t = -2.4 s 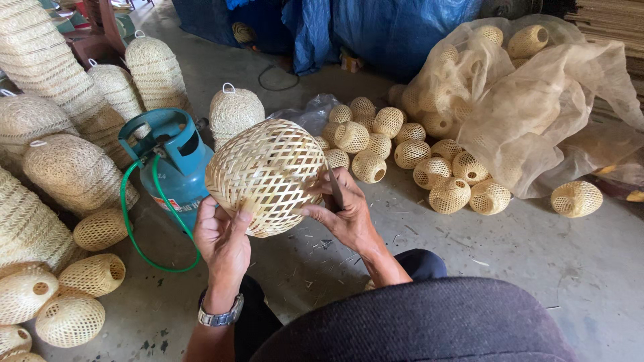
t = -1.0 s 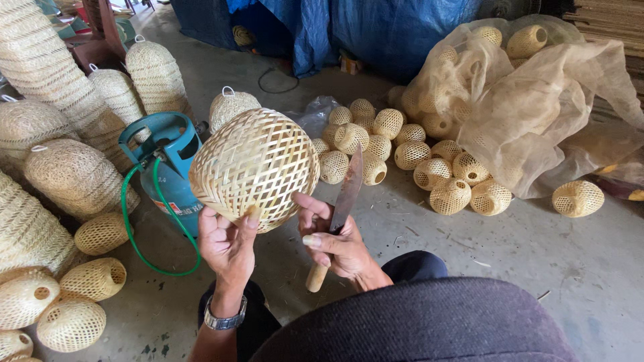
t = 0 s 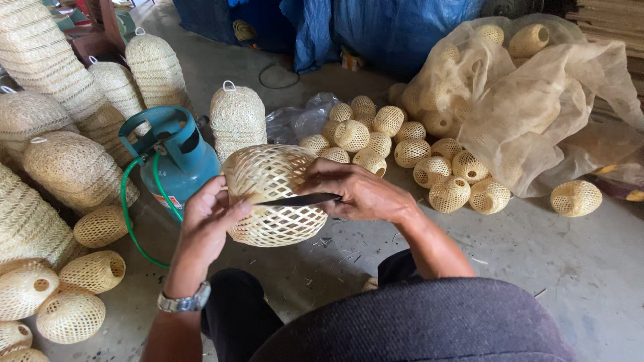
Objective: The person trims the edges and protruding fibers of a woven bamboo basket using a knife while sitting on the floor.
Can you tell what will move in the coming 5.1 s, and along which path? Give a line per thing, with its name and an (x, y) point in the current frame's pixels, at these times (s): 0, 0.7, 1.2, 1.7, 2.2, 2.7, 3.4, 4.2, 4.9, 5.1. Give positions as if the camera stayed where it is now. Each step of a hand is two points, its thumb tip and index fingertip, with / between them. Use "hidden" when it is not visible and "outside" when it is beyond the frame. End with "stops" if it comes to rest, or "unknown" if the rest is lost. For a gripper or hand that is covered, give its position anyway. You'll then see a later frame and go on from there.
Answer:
large round open-weave bamboo basket: (274, 195) (277, 198) (268, 179) (262, 172) (258, 167) (269, 167) (288, 178) stops
knife with wooden handle: (307, 199) (307, 202) (344, 180) (326, 193) (357, 180) (346, 183) (355, 179) (356, 184) (345, 193) (348, 190)
left hand: (247, 204)/(247, 178) (250, 198)/(252, 176) (249, 193)/(249, 174) (258, 201)/(254, 182) (262, 211)/(256, 192) (269, 209)/(260, 193) (296, 233)/(293, 214) (282, 209)/(280, 203) (303, 224)/(301, 214) (301, 230)/(302, 218)
right hand: (323, 212)/(297, 193) (325, 211)/(304, 195) (324, 202)/(316, 188) (301, 212)/(300, 191) (321, 188)/(333, 158) (315, 195)/(328, 156) (346, 191)/(331, 179) (343, 193)/(335, 181) (347, 190)/(326, 184) (349, 191)/(329, 185)

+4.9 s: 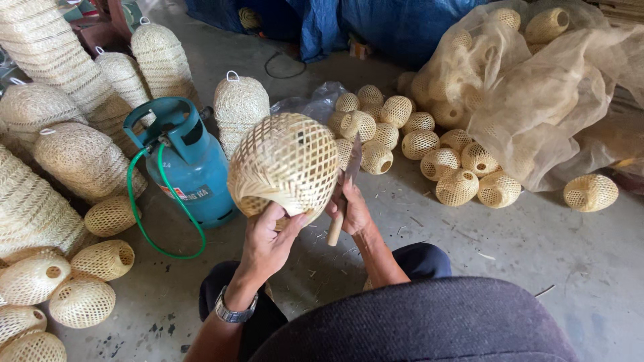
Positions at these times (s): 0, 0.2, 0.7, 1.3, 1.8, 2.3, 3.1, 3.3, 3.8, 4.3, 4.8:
large round open-weave bamboo basket: (284, 168) (288, 167) (280, 165) (288, 179) (295, 180) (284, 176) (230, 161) (232, 161) (230, 162) (222, 164) (217, 164)
knife with wooden handle: (348, 183) (351, 180) (348, 183) (356, 176) (378, 192) (385, 189) (339, 214) (341, 216) (333, 211) (327, 205) (322, 199)
left hand: (304, 215)/(302, 204) (303, 220)/(303, 208) (291, 206)/(290, 193) (284, 229)/(289, 200) (242, 216)/(253, 200) (254, 222)/(258, 202) (268, 223)/(265, 212) (267, 223)/(263, 212) (264, 220)/(261, 210) stops
right hand: (350, 180)/(329, 173) (352, 181)/(332, 175) (329, 188)/(327, 168) (346, 182)/(333, 166) (346, 202)/(355, 166) (350, 193)/(362, 166) (294, 224)/(294, 217) (294, 223)/(291, 212) (292, 221)/(286, 213) (287, 215)/(280, 210) (285, 212)/(280, 210)

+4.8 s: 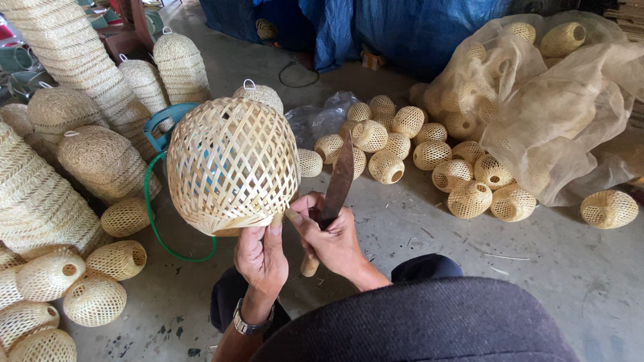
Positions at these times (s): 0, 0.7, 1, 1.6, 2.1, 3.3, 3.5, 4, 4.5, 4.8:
large round open-weave bamboo basket: (233, 166) (234, 166) (236, 167) (272, 172) (280, 172) (269, 161) (270, 163) (277, 166) (270, 157) (251, 148)
knife with wooden handle: (333, 203) (325, 201) (324, 200) (342, 189) (323, 204) (352, 185) (329, 201) (321, 229) (322, 221) (347, 185)
left hand: (273, 223)/(270, 210) (270, 224)/(266, 213) (270, 222)/(268, 213) (260, 211)/(262, 194) (274, 202)/(278, 192) (278, 201)/(277, 189) (276, 202)/(276, 188) (281, 199)/(282, 189) (278, 200)/(275, 184) (285, 204)/(281, 191)
right hand: (297, 215)/(292, 213) (291, 215)/(288, 219) (291, 215)/(289, 220) (305, 198)/(302, 185) (317, 193)/(313, 173) (311, 194)/(310, 183) (312, 197)/(314, 183) (315, 196)/(313, 182) (313, 200)/(312, 182) (305, 200)/(307, 198)

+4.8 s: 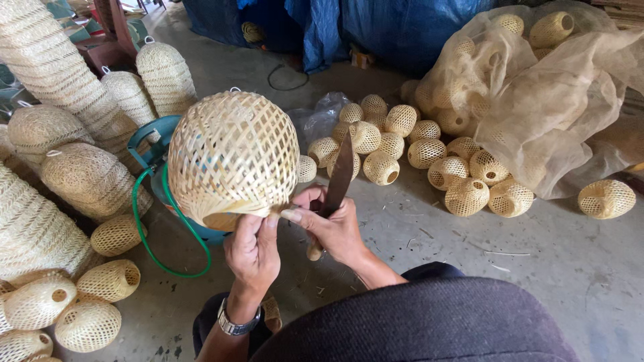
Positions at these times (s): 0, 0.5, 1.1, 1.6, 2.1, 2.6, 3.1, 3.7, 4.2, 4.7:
large round open-weave bamboo basket: (233, 161) (230, 161) (212, 167) (220, 169) (218, 168) (221, 169) (229, 169) (227, 168) (222, 166) (246, 159)
knife with wooden handle: (335, 193) (322, 191) (326, 199) (325, 206) (320, 216) (335, 203) (336, 203) (335, 203) (340, 198) (341, 220)
right hand: (292, 211)/(294, 209) (285, 211)/(295, 219) (286, 208)/(289, 216) (282, 210)/(279, 195) (285, 211)/(280, 193) (292, 206)/(287, 191) (292, 206)/(287, 191) (290, 208)/(286, 195) (297, 209)/(288, 192) (289, 212)/(291, 195)

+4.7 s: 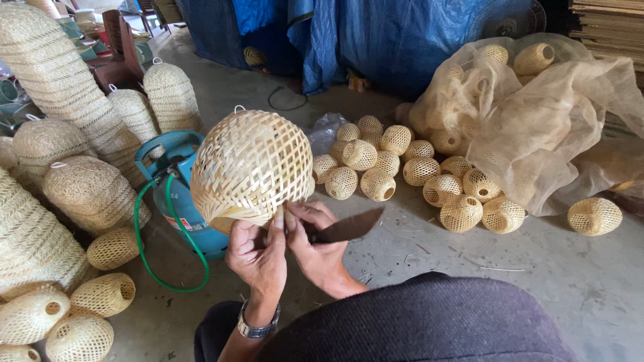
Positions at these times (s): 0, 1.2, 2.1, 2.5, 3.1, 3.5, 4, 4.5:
large round open-weave bamboo basket: (252, 171) (261, 180) (268, 175) (270, 172) (243, 162) (226, 160) stops
knife with wooden handle: (340, 230) (311, 251) (316, 258) (317, 261) (322, 258) (340, 210) (337, 205) (337, 228)
left hand: (278, 216)/(267, 211) (271, 224)/(263, 203) (274, 223)/(267, 208) (279, 224)/(268, 206) (278, 222)/(263, 210) (279, 217)/(263, 212) (275, 218)/(260, 202) (266, 213)/(253, 193)
right hand: (291, 222)/(293, 206) (301, 216)/(295, 197) (298, 219)/(297, 201) (299, 220)/(297, 203) (298, 228)/(294, 201) (294, 215)/(294, 196) (290, 209)/(287, 195) (296, 219)/(294, 208)

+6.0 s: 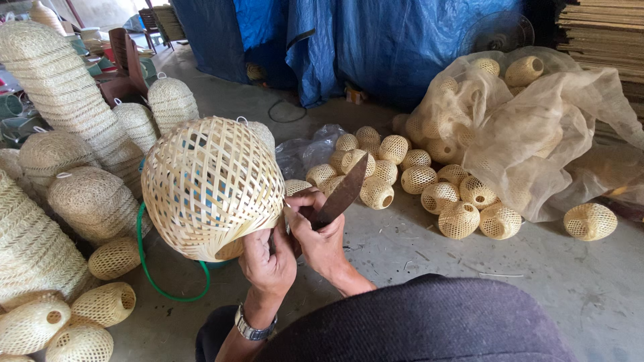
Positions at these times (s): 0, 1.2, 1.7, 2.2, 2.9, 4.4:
large round open-weave bamboo basket: (213, 189) (218, 193) (220, 193) (222, 193) (230, 182) (225, 184)

